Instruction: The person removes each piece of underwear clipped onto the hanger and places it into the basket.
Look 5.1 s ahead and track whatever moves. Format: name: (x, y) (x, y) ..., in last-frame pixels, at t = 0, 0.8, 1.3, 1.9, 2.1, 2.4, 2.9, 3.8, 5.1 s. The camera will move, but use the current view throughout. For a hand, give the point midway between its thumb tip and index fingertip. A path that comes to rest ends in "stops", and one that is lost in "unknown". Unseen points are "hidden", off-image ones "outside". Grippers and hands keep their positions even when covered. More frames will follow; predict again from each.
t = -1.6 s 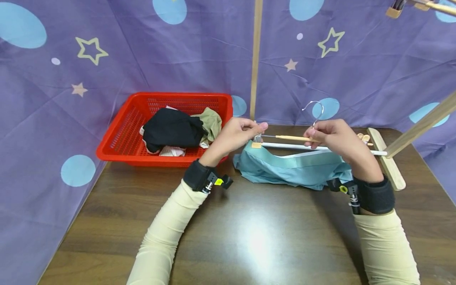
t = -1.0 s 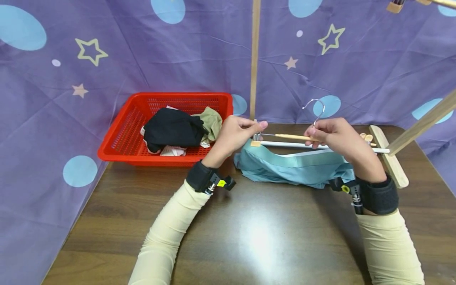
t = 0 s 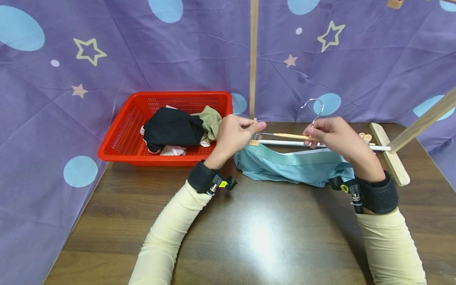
wooden clip hanger: (309, 138) (308, 139) (308, 139) (314, 132) (318, 132) (324, 131) (337, 138) (330, 147) (331, 134)
left hand: (260, 125) (258, 126) (259, 126) (258, 116) (254, 112) (257, 117) (266, 125) (280, 135) (267, 131)
right hand: (300, 134) (298, 136) (298, 135) (304, 128) (306, 127) (315, 127) (325, 135) (322, 144) (323, 131)

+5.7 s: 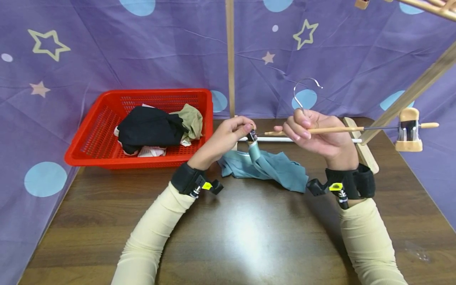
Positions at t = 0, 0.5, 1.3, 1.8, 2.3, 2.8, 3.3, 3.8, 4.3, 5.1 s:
teal underwear: (267, 166) (268, 167) (268, 168) (268, 168) (266, 178) stops
wooden clip hanger: (309, 131) (311, 132) (313, 133) (313, 134) (317, 136) (319, 138) (318, 138) (319, 138) (318, 137) hidden
right hand: (303, 128) (305, 129) (308, 129) (309, 129) (312, 133) stops

